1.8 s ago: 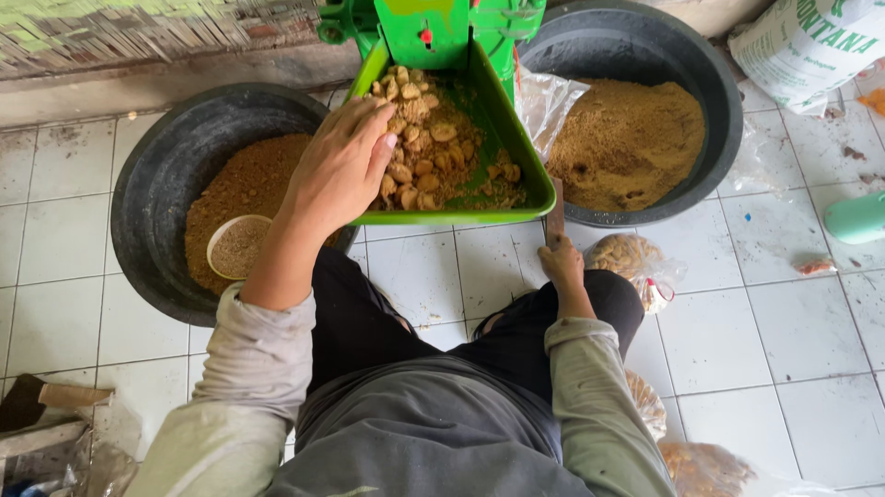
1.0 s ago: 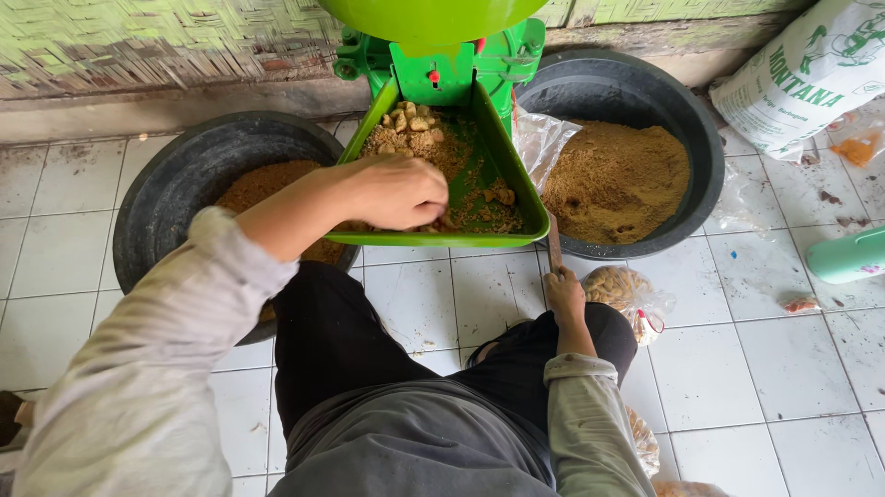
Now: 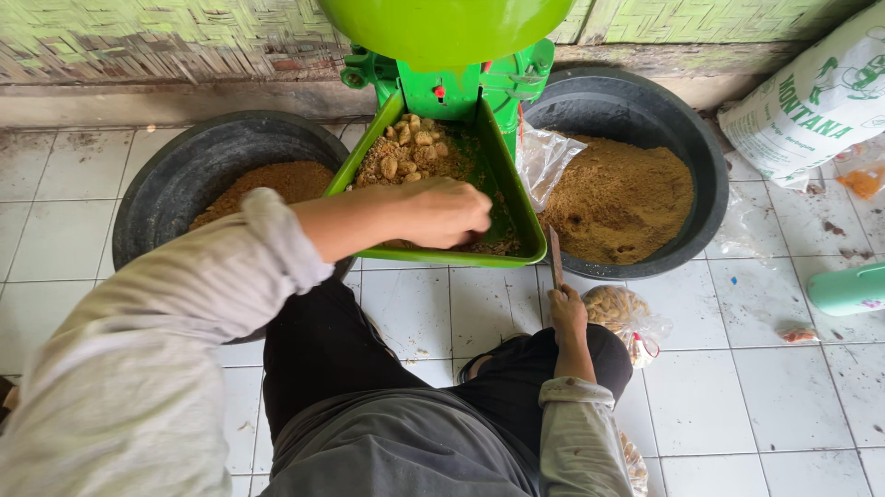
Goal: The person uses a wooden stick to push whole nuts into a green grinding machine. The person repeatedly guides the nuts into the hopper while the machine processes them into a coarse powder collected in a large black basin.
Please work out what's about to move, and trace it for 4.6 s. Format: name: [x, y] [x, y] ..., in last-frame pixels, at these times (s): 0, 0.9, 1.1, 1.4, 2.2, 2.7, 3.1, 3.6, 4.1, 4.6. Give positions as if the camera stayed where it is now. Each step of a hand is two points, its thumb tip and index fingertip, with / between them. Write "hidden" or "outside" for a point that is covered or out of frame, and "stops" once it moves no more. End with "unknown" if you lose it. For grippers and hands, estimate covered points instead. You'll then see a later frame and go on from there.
flat wooden stick: [556, 261] [629, 236] [699, 258] [616, 332] [474, 212] [474, 199] [469, 193] [468, 192] [452, 179] [450, 174]
left hand: [464, 235]/[463, 235] [383, 181]/[394, 165] [390, 200]/[392, 173] [398, 208]/[399, 173] [394, 210]/[396, 174] stops
right hand: [552, 288]/[566, 282] [661, 316]/[653, 291] [797, 401]/[779, 384] [723, 456]/[735, 421] [499, 279]/[513, 249] [499, 271]/[512, 243] [490, 258]/[504, 233] [488, 254]/[503, 232] [467, 232]/[486, 212] [462, 232]/[486, 210]

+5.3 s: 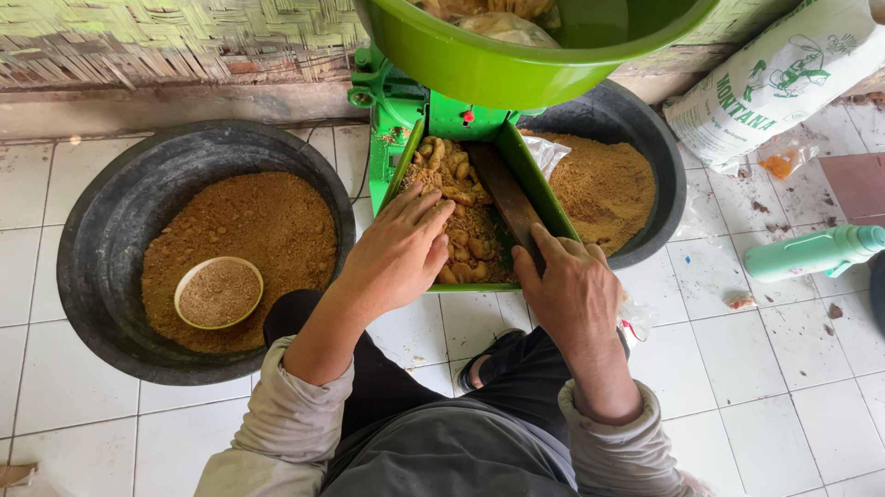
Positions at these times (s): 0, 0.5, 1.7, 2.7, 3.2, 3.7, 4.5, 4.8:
flat wooden stick: [506, 197] [543, 223] [562, 283] [566, 265] [586, 322] [569, 253] [505, 190] [500, 188]
pile of brown nuts: [454, 210] [454, 210] [436, 236] [430, 237] [427, 231] [435, 233] [434, 204] [439, 207]
left hand: [443, 240]/[446, 202] [441, 243]/[444, 205] [468, 188]/[482, 178] [481, 188]/[470, 180] [441, 208]/[436, 206] [488, 239]/[482, 217] [477, 254]/[470, 233] [476, 253]/[477, 231]
right hand: [518, 251]/[541, 229] [592, 288]/[602, 271] [613, 354]/[617, 323] [623, 339]/[626, 316] [674, 395]/[662, 370] [629, 325]/[631, 309] [519, 244]/[531, 224] [508, 241]/[521, 222]

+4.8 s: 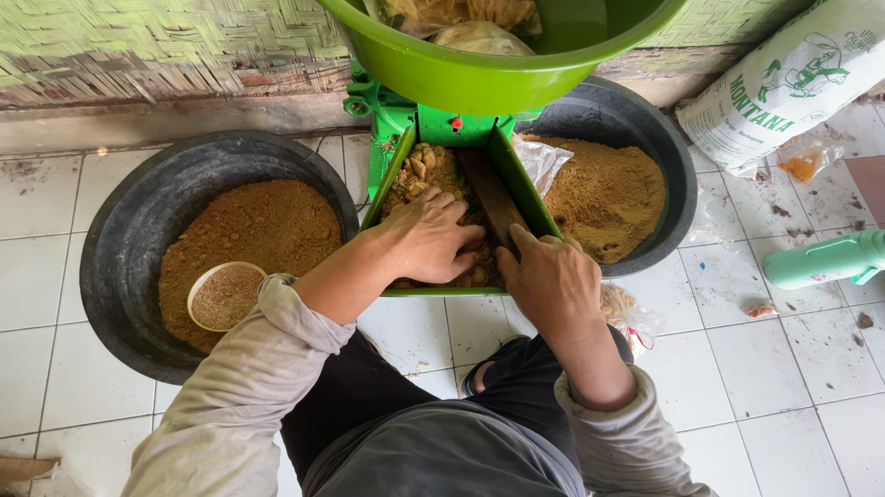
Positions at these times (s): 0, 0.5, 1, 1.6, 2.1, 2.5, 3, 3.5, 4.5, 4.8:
flat wooden stick: [492, 196] [547, 236] [624, 324] [499, 204] [491, 197] [494, 196] [525, 216] [660, 332] [528, 228] [505, 203]
right hand: [500, 249]/[515, 230] [600, 302]/[614, 279] [690, 388]/[693, 358] [513, 262]/[524, 236] [501, 252]/[511, 226] [502, 249]/[515, 239] [564, 280]/[572, 256] [760, 405]/[754, 354] [558, 288]/[565, 260] [517, 254]/[526, 228]

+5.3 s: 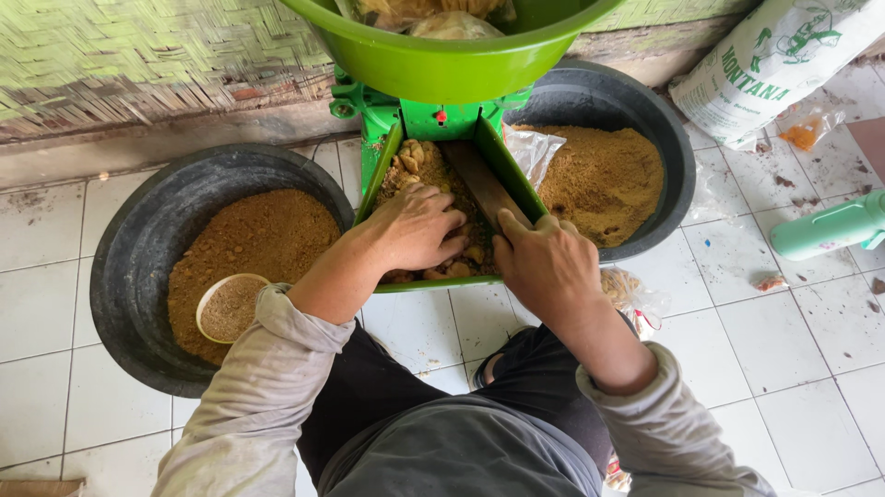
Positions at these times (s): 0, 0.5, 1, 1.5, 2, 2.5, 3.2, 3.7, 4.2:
flat wooden stick: [483, 186] [531, 223] [592, 293] [528, 233] [511, 219] [500, 200] [503, 209] [529, 236] [512, 223]
pile of brown nuts: [423, 210] [428, 216] [430, 213] [429, 214] [428, 217] [426, 216] [428, 230] stops
left hand: [462, 241]/[456, 221] [464, 240]/[450, 207] [454, 234]/[440, 219] [453, 237]/[443, 222] [460, 242]/[449, 216] [457, 245]/[446, 216] [444, 216]/[429, 184] stops
right hand: [498, 235]/[503, 205] [587, 285]/[589, 258] [678, 355]/[671, 321] [566, 296]/[573, 265] [544, 271]/[551, 245] [544, 259]/[552, 235] [540, 278]/[547, 250] [591, 308]/[595, 280] [552, 287]/[562, 256]

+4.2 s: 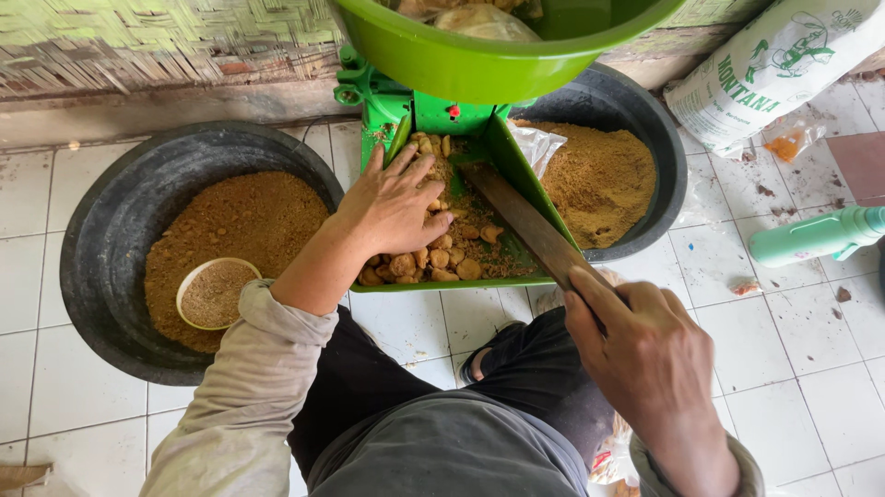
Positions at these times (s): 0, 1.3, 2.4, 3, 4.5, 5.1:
flat wooden stick: [530, 229] [497, 189] [489, 185] [489, 181] [598, 278] [634, 314]
right hand: [567, 295]/[578, 264] [518, 244]/[526, 216] [503, 238]/[511, 209] [501, 234]/[511, 203] [654, 336]/[658, 302] [726, 376]/[720, 335]

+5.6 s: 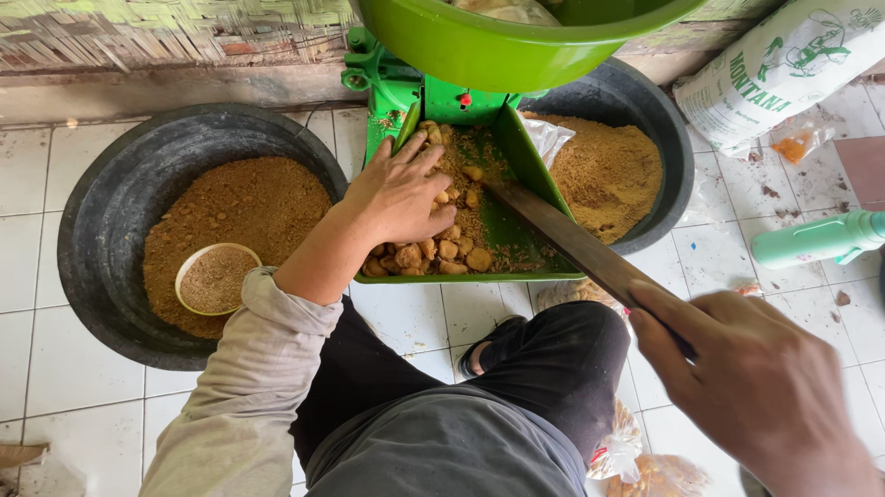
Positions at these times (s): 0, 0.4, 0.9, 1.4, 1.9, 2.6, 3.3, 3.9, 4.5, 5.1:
flat wooden stick: [578, 250] [520, 195] [499, 179] [509, 180] [514, 178] [577, 244] [500, 175] [507, 179] [580, 231] [497, 172]
right hand: [640, 324]/[650, 296] [548, 262]/[556, 232] [511, 235]/[519, 206] [514, 239]/[525, 209] [510, 233]/[523, 202] [581, 311]/[596, 277] [497, 231]/[509, 202] [505, 236]/[517, 204] [613, 300]/[622, 266] [503, 227]/[512, 200]

